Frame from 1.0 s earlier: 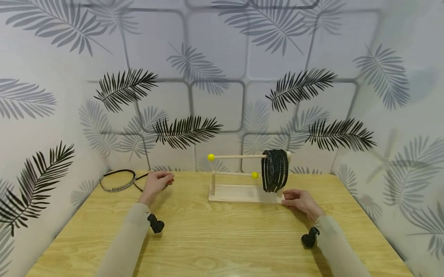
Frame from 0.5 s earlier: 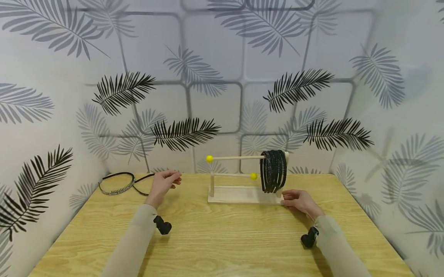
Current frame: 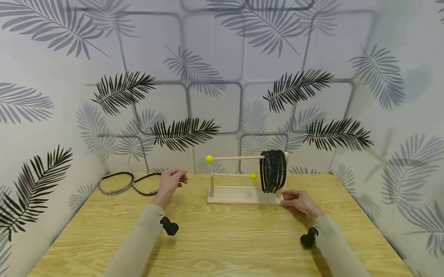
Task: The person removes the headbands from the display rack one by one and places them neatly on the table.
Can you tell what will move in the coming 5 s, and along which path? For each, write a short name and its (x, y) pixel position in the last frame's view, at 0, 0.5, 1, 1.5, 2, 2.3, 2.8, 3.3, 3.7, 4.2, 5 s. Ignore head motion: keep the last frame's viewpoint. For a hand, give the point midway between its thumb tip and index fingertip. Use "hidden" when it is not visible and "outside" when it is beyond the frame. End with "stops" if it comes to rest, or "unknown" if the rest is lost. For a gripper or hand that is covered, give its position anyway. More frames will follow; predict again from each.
left hand: (191, 170) (197, 171) (205, 171) (214, 171) (223, 172) (231, 172) (241, 173) (250, 173) (256, 173) (264, 171) (266, 168)

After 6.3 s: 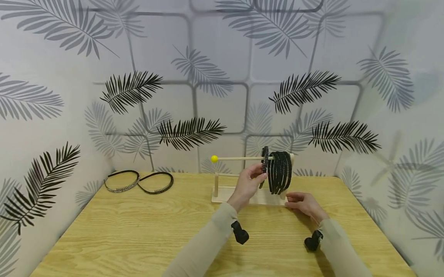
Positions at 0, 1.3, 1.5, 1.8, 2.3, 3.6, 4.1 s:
black toothed headband: (265, 165) (233, 164) (230, 164) (224, 166) (220, 164) (204, 166) (203, 173)
left hand: (264, 166) (233, 166) (230, 167) (224, 166) (219, 166) (208, 168) (209, 177)

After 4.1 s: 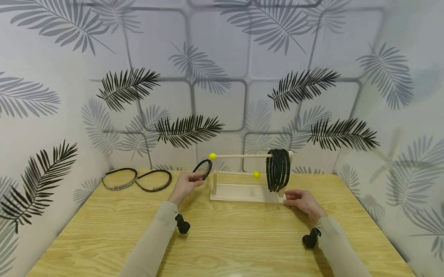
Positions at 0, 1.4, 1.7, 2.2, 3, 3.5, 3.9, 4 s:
black toothed headband: (202, 171) (192, 179) stops
left hand: (207, 175) (201, 184) (199, 183) (199, 182) (201, 176) (204, 176) (210, 174) (211, 173)

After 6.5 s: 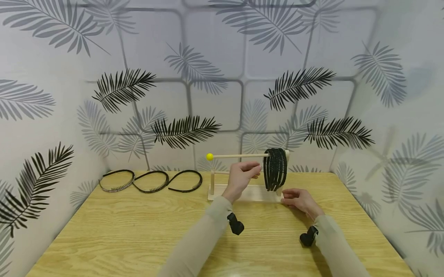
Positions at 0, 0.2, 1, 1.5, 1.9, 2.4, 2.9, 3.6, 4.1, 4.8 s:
black toothed headband: (266, 168) (266, 168) (270, 167) (267, 167) (266, 165) (258, 166) (251, 164) (241, 166) (231, 167) (220, 168)
left hand: (259, 163) (262, 161) (270, 159) (268, 162) (265, 165) (259, 166) (252, 167) (242, 168) (233, 167) (221, 166)

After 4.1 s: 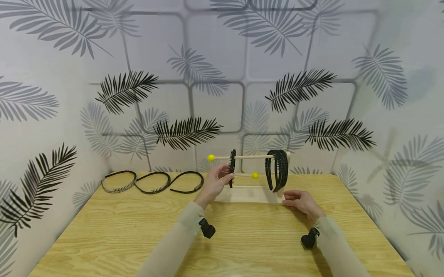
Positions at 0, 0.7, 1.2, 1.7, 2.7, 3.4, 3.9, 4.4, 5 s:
black toothed headband: (232, 168) (221, 169) (216, 169) (211, 168) (198, 171) (183, 179) (174, 182) (164, 188) (152, 196)
left hand: (234, 168) (223, 167) (218, 167) (214, 166) (206, 171) (192, 178) (183, 182) (174, 189) (162, 197)

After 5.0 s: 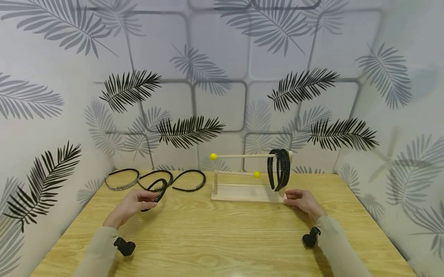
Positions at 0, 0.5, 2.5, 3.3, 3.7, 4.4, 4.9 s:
black toothed headband: (155, 194) (146, 200) (108, 204) (105, 204) stops
left hand: (165, 195) (156, 199) (120, 210) (117, 210) (123, 200) (142, 188) (154, 184)

